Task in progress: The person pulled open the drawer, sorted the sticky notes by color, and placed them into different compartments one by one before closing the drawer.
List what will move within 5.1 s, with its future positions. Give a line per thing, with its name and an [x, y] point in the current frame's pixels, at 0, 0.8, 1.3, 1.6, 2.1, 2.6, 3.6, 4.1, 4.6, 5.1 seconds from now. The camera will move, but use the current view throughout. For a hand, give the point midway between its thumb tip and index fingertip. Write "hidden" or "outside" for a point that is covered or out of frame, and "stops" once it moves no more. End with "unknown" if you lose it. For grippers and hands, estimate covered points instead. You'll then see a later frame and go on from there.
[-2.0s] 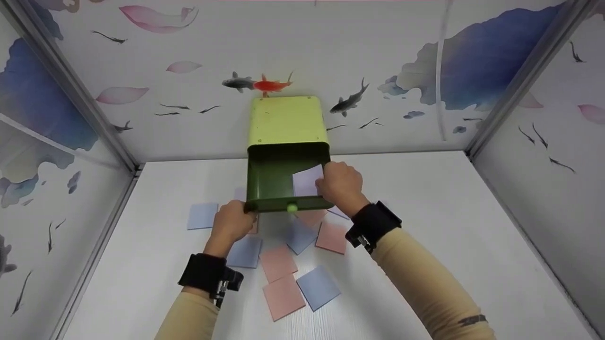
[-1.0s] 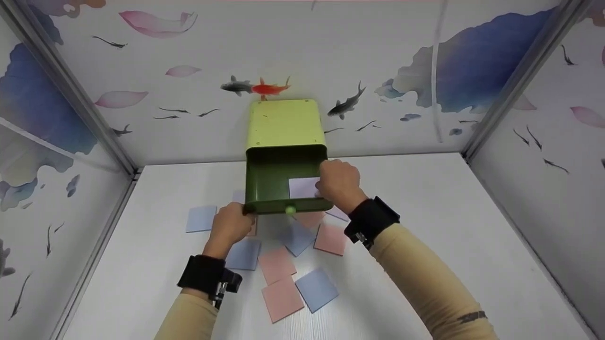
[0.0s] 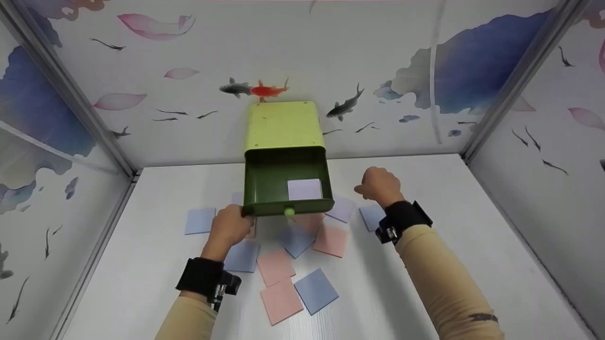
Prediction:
purple sticky note pad: [341, 210] [341, 210] [341, 210] [336, 202] [337, 203] [337, 203] [337, 205] [344, 206] [352, 195] [352, 179]
right hand: [365, 194] [353, 206] [346, 210] [342, 211] [343, 211] [344, 210] [347, 209] [354, 198] [363, 184] [365, 169]

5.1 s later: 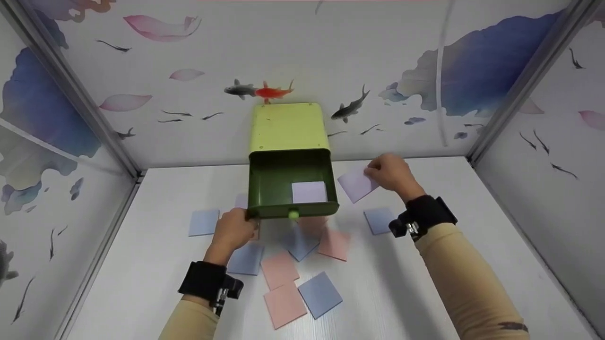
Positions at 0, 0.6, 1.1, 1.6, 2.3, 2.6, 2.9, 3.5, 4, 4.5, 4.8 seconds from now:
purple sticky note pad: [358, 183] [352, 165] [323, 172] [309, 185] [306, 191] stops
right hand: [370, 172] [366, 156] [337, 163] [325, 181] [327, 188] [326, 189] [326, 190] [345, 173] [363, 186] [343, 214] [334, 220]

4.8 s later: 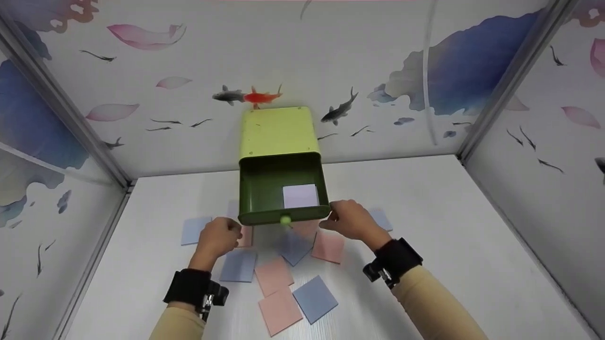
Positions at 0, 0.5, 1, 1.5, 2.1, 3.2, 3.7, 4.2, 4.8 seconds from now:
purple sticky note pad: [233, 208] [233, 208] [233, 208] [233, 208] [234, 203] [227, 206] [221, 210] [220, 188] [261, 187]
left hand: [245, 230] [236, 221] [239, 225] [236, 220] [235, 216] [222, 205] [215, 209] [214, 187] [252, 187]

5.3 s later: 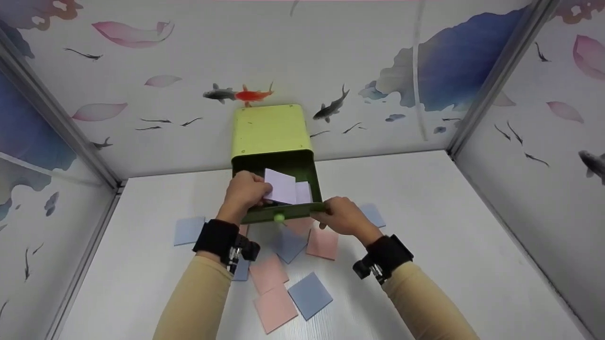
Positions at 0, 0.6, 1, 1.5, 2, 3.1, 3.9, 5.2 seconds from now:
purple sticky note pad: [280, 186] [294, 191] [293, 193] stops
green drawer with knob: [277, 187] [276, 187] [277, 187] [277, 187] [276, 188] [276, 187] [275, 178] [273, 166]
left hand: [273, 193] [281, 199] [276, 198] [268, 194] [283, 225] [288, 222] [288, 204] [287, 182]
right hand: [318, 218] [318, 218] [318, 218] [318, 218] [318, 218] [325, 224] [333, 227] [335, 228]

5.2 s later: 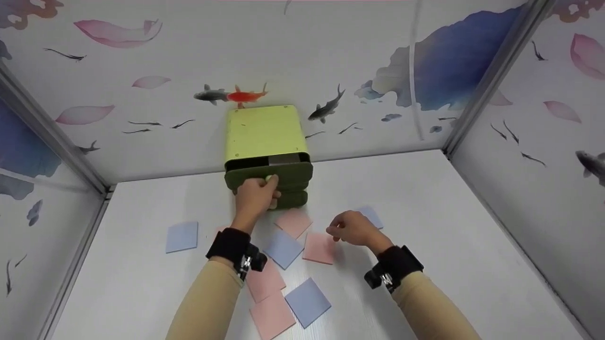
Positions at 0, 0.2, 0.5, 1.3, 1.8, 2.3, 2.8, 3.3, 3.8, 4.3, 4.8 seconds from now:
green drawer with knob: [285, 188] [285, 188] [285, 188] [285, 188] [285, 188] [285, 188] [285, 188] [258, 181] stops
left hand: [283, 186] [282, 183] [281, 179] [281, 173] [282, 179] [271, 183] [259, 201] [254, 214] [255, 213] [259, 205] [261, 205]
right hand: [333, 232] [332, 232] [332, 232] [331, 234] [328, 236] [311, 230] [285, 206] [273, 194] [274, 194] stops

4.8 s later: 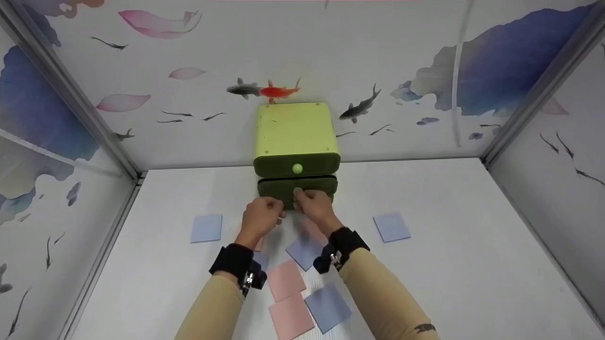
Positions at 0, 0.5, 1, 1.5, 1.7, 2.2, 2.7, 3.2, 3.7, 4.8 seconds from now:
green drawer with knob: [298, 187] [298, 188] [298, 189] [298, 192] [298, 193] [298, 196] [297, 201] [298, 204] stops
left hand: [287, 204] [283, 200] [283, 202] [288, 210] [291, 215] [292, 220] [294, 232] [297, 239] [300, 246] [288, 253]
right hand: [301, 198] [303, 203] [305, 206] [304, 211] [304, 213] [305, 218] [306, 229] [304, 236] [307, 243] [310, 257]

